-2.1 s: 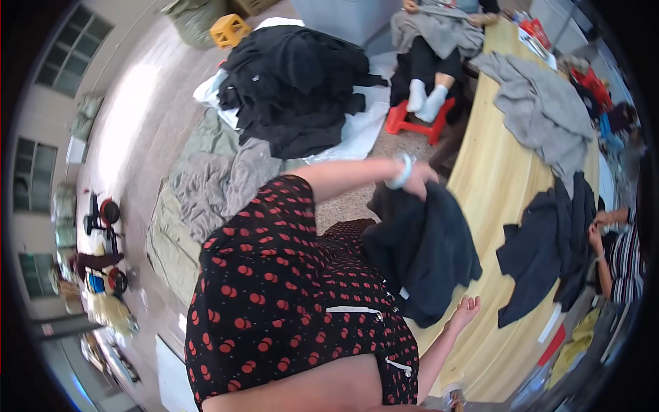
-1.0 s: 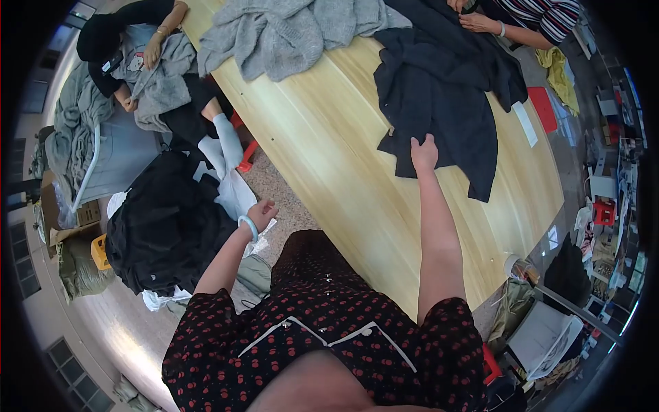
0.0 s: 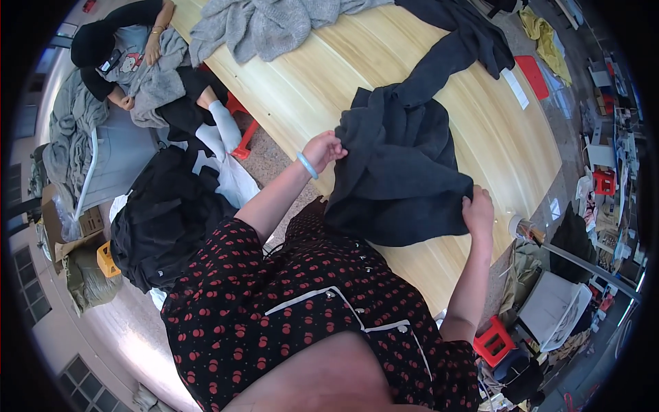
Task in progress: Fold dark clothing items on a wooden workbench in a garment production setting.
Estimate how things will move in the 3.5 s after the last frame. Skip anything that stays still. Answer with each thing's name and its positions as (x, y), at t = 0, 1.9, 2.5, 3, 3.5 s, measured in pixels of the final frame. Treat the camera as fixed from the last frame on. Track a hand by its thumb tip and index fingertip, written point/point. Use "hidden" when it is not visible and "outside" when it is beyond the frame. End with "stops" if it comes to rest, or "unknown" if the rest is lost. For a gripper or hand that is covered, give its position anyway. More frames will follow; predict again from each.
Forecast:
dark buttoned cardigan: (399, 170) (499, 255) (506, 272) (478, 273) (444, 277)
right hand: (459, 192)/(459, 184) (546, 293)/(557, 283) (556, 293)/(557, 284) (463, 291)/(464, 287) (481, 234)/(476, 194)

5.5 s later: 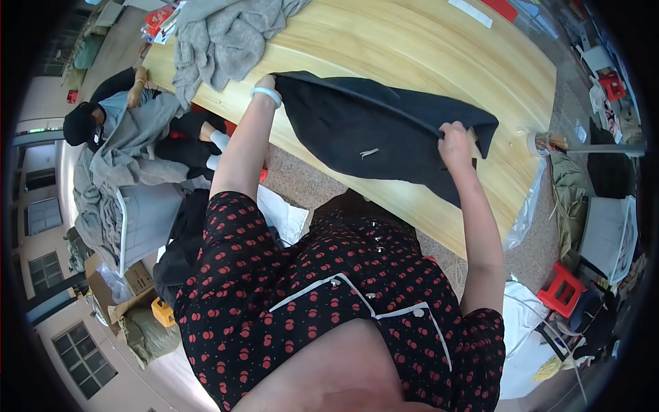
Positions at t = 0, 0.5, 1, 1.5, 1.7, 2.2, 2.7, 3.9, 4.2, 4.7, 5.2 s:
dark buttoned cardigan: (381, 129) (363, 112) (372, 115) (376, 105) (391, 122) (416, 122) (406, 123) (398, 121) (404, 126) (396, 120) (392, 128)
left hand: (271, 71)/(275, 68) (257, 94)/(260, 91) (294, 86)/(291, 77) (457, 102)/(451, 91) (444, 96)/(442, 92) (463, 169)/(459, 173) (473, 153)/(466, 153) (460, 164)/(459, 158) (464, 167)/(464, 162) (469, 167)/(470, 156) (381, 148)/(376, 151)
right hand: (448, 138)/(445, 128) (460, 113)/(451, 94) (430, 163)/(435, 150) (450, 183)/(452, 177) (454, 185)/(455, 181) (471, 192)/(470, 185) (476, 181)/(476, 174) (479, 171)/(477, 162) (477, 170)/(477, 165) (488, 166)/(479, 161) (543, 172)/(533, 158)

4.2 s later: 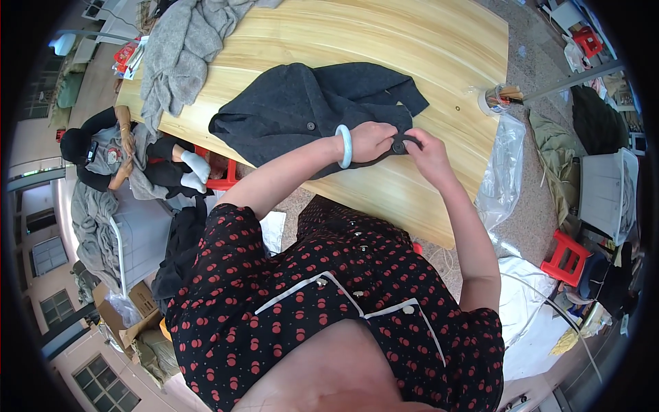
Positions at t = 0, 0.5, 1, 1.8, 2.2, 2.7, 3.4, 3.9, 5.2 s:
dark buttoned cardigan: (314, 113) (304, 110) (306, 119) (337, 127) (332, 139) (346, 146) (352, 150) (346, 147) (347, 147)
small beige scrap: (292, 152) (292, 152) (292, 152) (292, 152) (292, 152) (302, 142) hidden hidden hidden
left hand: (388, 141)/(389, 136) (387, 139)/(385, 128) (306, 139)/(306, 143) (300, 128)/(295, 128) (278, 107)/(276, 112) (307, 120)/(300, 121) (350, 113)/(344, 110) (295, 136)/(287, 137) (374, 117)/(368, 116)
right hand: (405, 141)/(405, 136) (409, 134)/(402, 131) (471, 124)/(456, 111) (489, 162)/(483, 158) (491, 163)/(488, 161) (318, 139)/(318, 148) (408, 217)/(412, 215) (294, 158)/(297, 149) (389, 145)/(393, 135)

